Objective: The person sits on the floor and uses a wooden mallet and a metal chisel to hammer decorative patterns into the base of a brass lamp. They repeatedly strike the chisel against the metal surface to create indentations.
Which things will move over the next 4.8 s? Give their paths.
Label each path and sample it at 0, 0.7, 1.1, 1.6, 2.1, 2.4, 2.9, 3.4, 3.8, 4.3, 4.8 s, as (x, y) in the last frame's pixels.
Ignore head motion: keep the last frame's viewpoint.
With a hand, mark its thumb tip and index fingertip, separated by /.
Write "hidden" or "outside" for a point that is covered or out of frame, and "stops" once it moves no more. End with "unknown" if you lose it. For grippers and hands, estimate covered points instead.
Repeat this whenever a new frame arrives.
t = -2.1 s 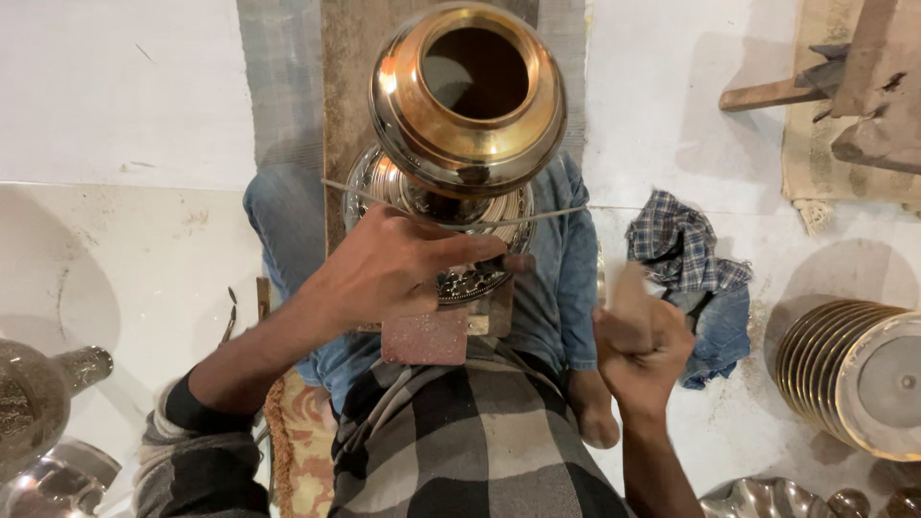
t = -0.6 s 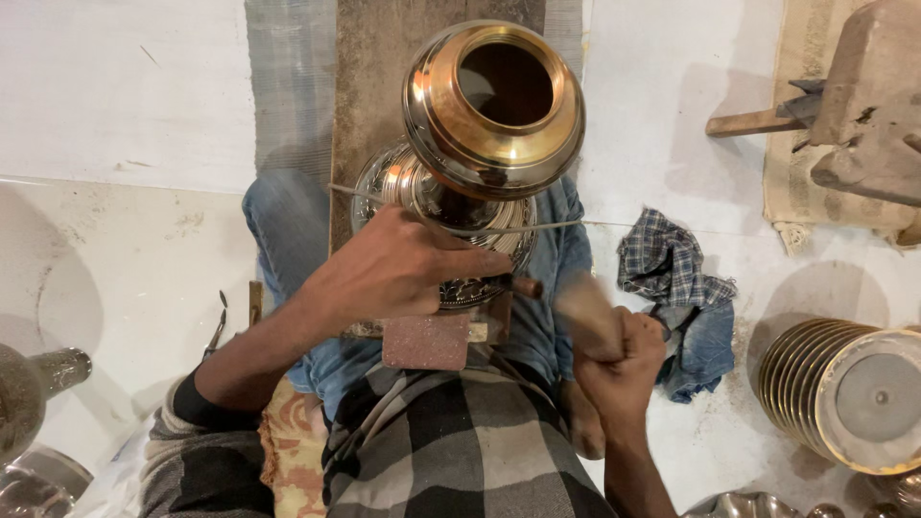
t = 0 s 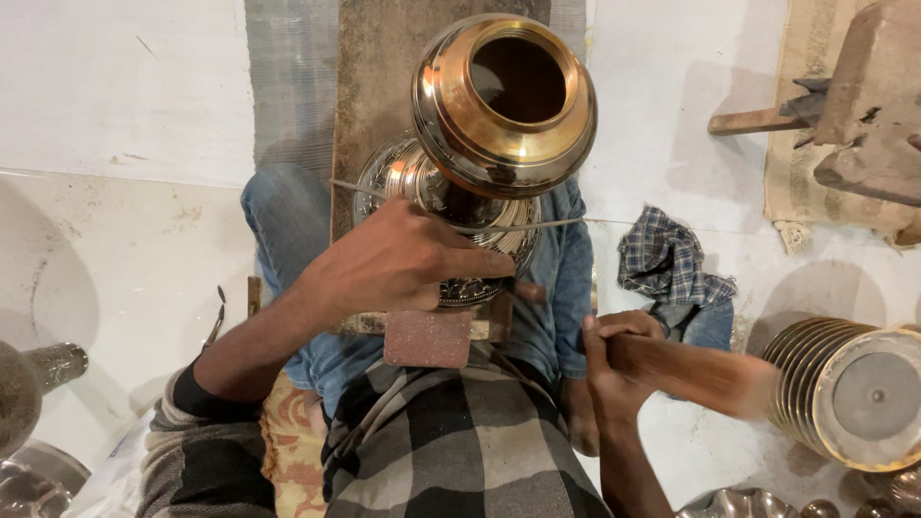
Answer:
wooden mallet stick: (682, 371) (616, 347) (656, 405) (564, 321) (599, 299) (661, 316) (536, 265) (524, 281) (529, 260) (529, 245) (513, 249)
small metal chisel: (514, 288) (513, 289) (403, 223) (441, 280) (483, 302) (488, 299) (475, 298) (473, 294) (473, 291) (476, 285) (485, 281)
left hand: (454, 249)/(519, 261) (439, 254)/(515, 269) (424, 258)/(429, 229) (436, 271)/(452, 246) (475, 312)/(490, 282) (478, 307)/(503, 277) (471, 302)/(490, 278) (477, 301)/(496, 272) (460, 284)/(484, 268) (469, 321)/(482, 266) (473, 280)/(487, 262)
right hand: (585, 321)/(593, 347) (578, 333)/(592, 335) (526, 341)/(546, 338) (475, 326)/(487, 307) (563, 353)/(588, 353) (588, 354)/(611, 347) (578, 343)/(593, 339) (583, 351)/(599, 346) (581, 341)/(596, 342) (542, 343)/(571, 316) (593, 347)/(608, 318)

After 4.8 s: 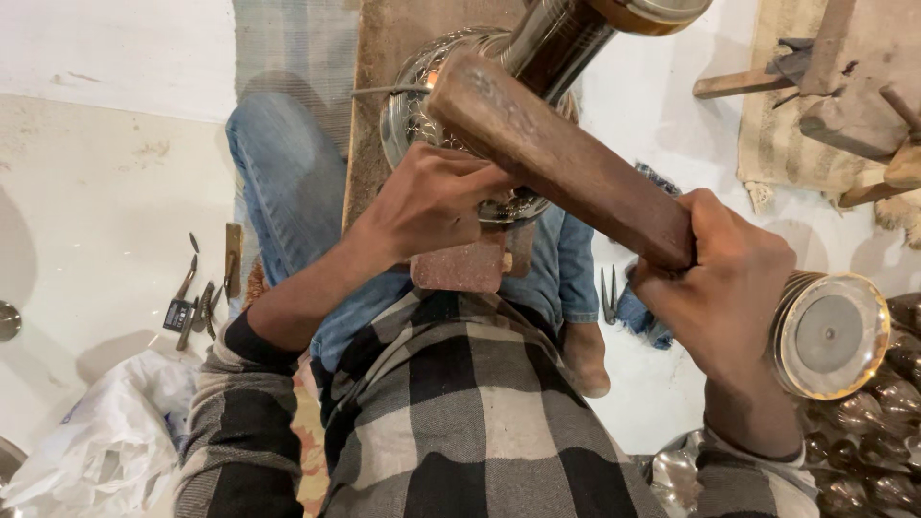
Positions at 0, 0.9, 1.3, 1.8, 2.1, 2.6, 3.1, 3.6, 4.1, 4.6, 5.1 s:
wooden mallet stick: (564, 161) (634, 161) (648, 165) (609, 193) (579, 199) (706, 214) (791, 242) (676, 203) (618, 189) (623, 189) (623, 199)
small metal chisel: (537, 192) (546, 191) (547, 195) (537, 203) (542, 204) (551, 207) (560, 209) (566, 206) (558, 198) stops
left hand: (518, 196)/(546, 167) (510, 224)/(545, 166) (515, 227)/(546, 171) (511, 233)/(546, 184) (515, 234)/(550, 187) (507, 221)/(558, 182) (500, 206)/(561, 181) (515, 210)/(560, 186) (516, 217)/(569, 178) (515, 215)/(566, 177) (499, 190)/(570, 173)
right hand: (643, 257)/(664, 224) (633, 247)/(663, 232) (628, 254)/(652, 232) (615, 255)/(629, 242) (621, 253)/(639, 242) (620, 249)/(638, 246) (636, 243)/(663, 234) (631, 246)/(653, 242) (615, 256)/(634, 249) (618, 249)/(640, 237) (623, 250)/(643, 249)

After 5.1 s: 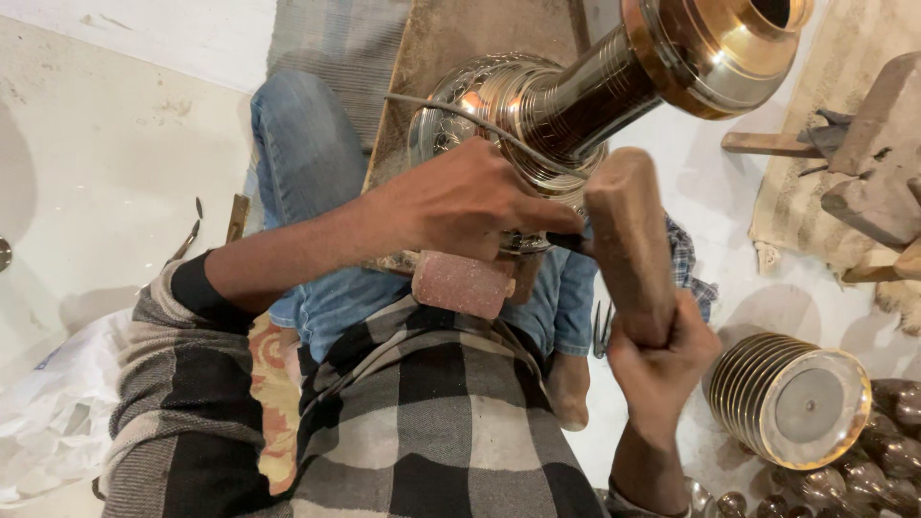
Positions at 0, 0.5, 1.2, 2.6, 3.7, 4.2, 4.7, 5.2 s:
wooden mallet stick: (630, 249) (690, 266) (722, 296) (755, 410) (687, 270) (501, 200) (459, 201) (418, 182)
small metal chisel: (567, 242) (578, 248) (578, 253) (575, 268) (463, 182) hidden hidden hidden
left hand: (510, 219)/(583, 218) (519, 241)/(589, 223) (518, 218)/(582, 231) (533, 239)/(586, 248) (457, 204)/(471, 164) (440, 216)/(448, 211) (440, 233)/(451, 214) (455, 239)/(444, 207)
right hand: (621, 299)/(642, 303) (617, 298)/(636, 296) (617, 307)/(633, 310) (592, 315)/(616, 321) (549, 277)/(575, 269) (636, 307)/(644, 243) (658, 292)/(689, 247) (619, 270)/(638, 240)

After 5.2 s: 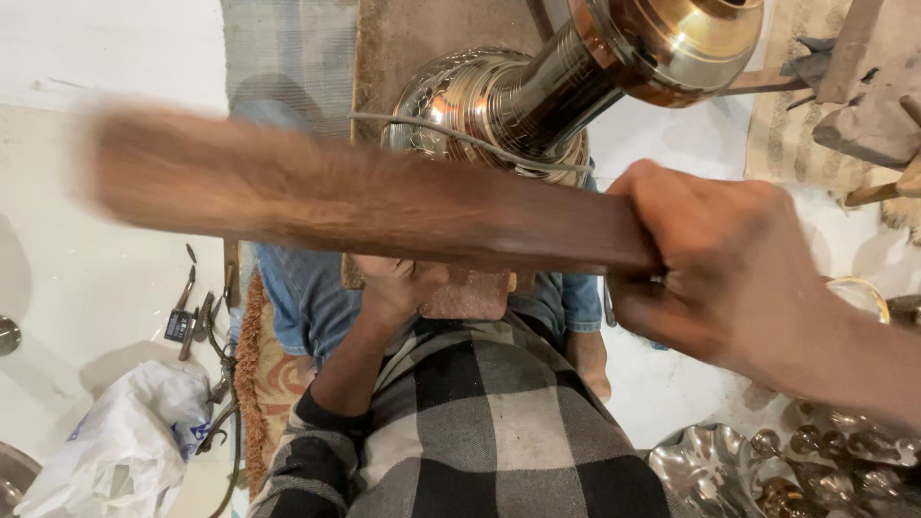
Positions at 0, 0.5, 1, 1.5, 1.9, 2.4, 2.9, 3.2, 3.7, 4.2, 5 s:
wooden mallet stick: (396, 199) (385, 213) (449, 212) (464, 197) (453, 204) (474, 168) (482, 187) (457, 151) (493, 153) (491, 180) (734, 120)
left hand: (444, 241)/(428, 212) (448, 238)/(425, 198) (435, 230)/(441, 210) (427, 228)/(443, 213) (426, 237)/(442, 208) (438, 229)/(478, 210) (442, 240)/(454, 204) (437, 227)/(471, 204) (433, 231)/(447, 204) (430, 233)/(440, 214) (459, 215)/(501, 179)
right hand: (609, 251)/(623, 219) (610, 259)/(627, 227) (617, 249)/(647, 216) (626, 248)/(654, 202) (643, 259)/(669, 226) (596, 278)/(603, 233) (649, 271)/(660, 216) (638, 263)/(663, 218) (621, 285)/(648, 244) (632, 272)/(645, 224) (639, 212)/(660, 195)

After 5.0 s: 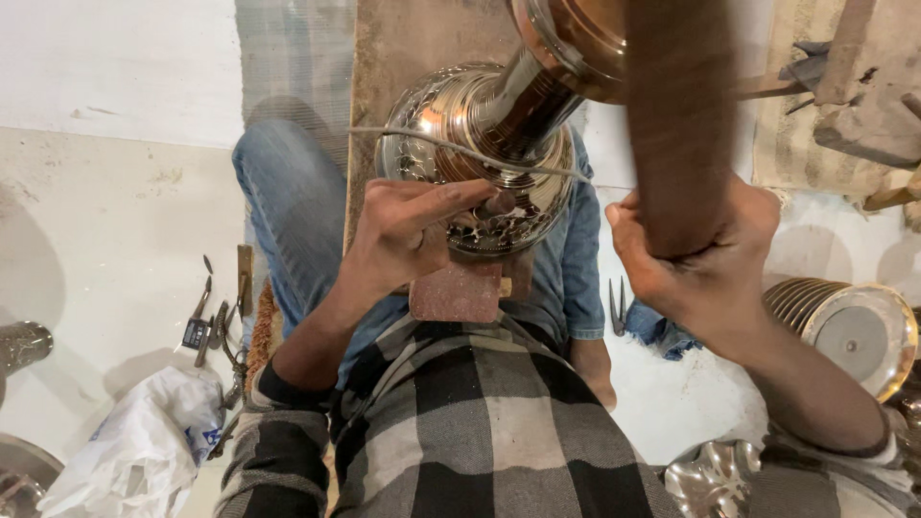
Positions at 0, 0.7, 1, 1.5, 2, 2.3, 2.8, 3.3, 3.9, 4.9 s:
wooden mallet stick: (682, 122) (471, 162) (548, 121) (483, 160) (535, 154) (541, 137) (490, 171) (551, 115) (453, 162) (348, 152)
small metal chisel: (486, 204) (495, 208) (499, 210) (459, 215) (500, 216) (509, 214) (505, 213) (502, 212) (437, 216) hidden
left hand: (449, 221)/(485, 186) (432, 216)/(479, 189) (438, 220)/(487, 193) (437, 201)/(482, 181) (470, 228)/(496, 189) (487, 242)/(502, 192) (454, 210)/(495, 195) (460, 226)/(495, 193) (412, 216)/(433, 194) (417, 213)/(436, 198)
right hand: (604, 211)/(621, 194) (619, 260)/(628, 211) (610, 244)/(649, 221) (603, 258)/(613, 220) (549, 290)/(573, 265) (605, 257)/(629, 226) (626, 275)/(630, 219) (604, 238)/(637, 211) (558, 282)/(565, 229) (583, 250)/(573, 180)

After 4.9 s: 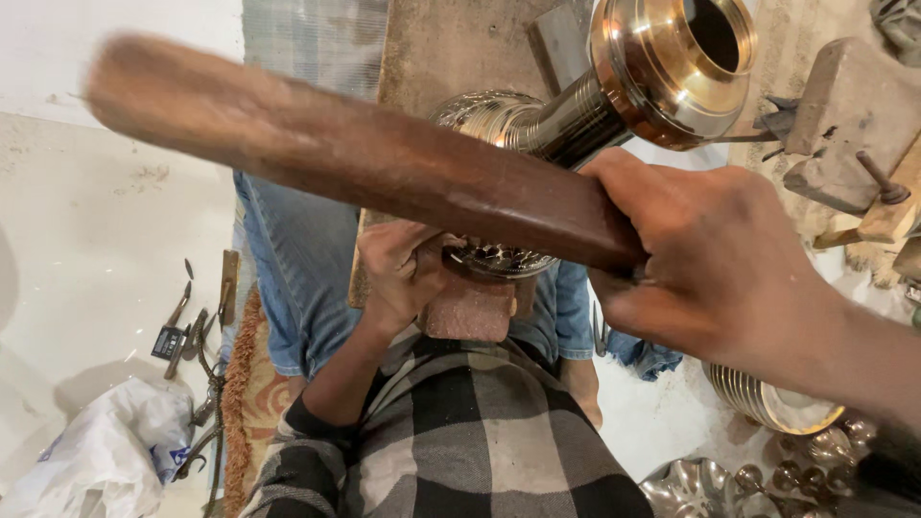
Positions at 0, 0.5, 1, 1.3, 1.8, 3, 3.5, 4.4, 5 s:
wooden mallet stick: (381, 161) (357, 171) (374, 169) (429, 210) (421, 201) (400, 121) (378, 157) (454, 137) (420, 122)
left hand: (432, 226)/(455, 213) (428, 236)/(448, 222) (434, 224)/(453, 216) (421, 238)/(449, 222) (418, 232)/(438, 219) (433, 212)/(452, 198) (422, 215)/(453, 209) (439, 208)/(461, 173) (432, 215)/(461, 201)
right hand: (608, 274)/(604, 207) (594, 260)/(596, 213) (595, 259)/(602, 204) (630, 268)/(623, 237) (598, 286)/(598, 225) (575, 233)/(582, 161) (582, 259)/(581, 203) (561, 300)/(576, 249) (630, 296)/(617, 233)

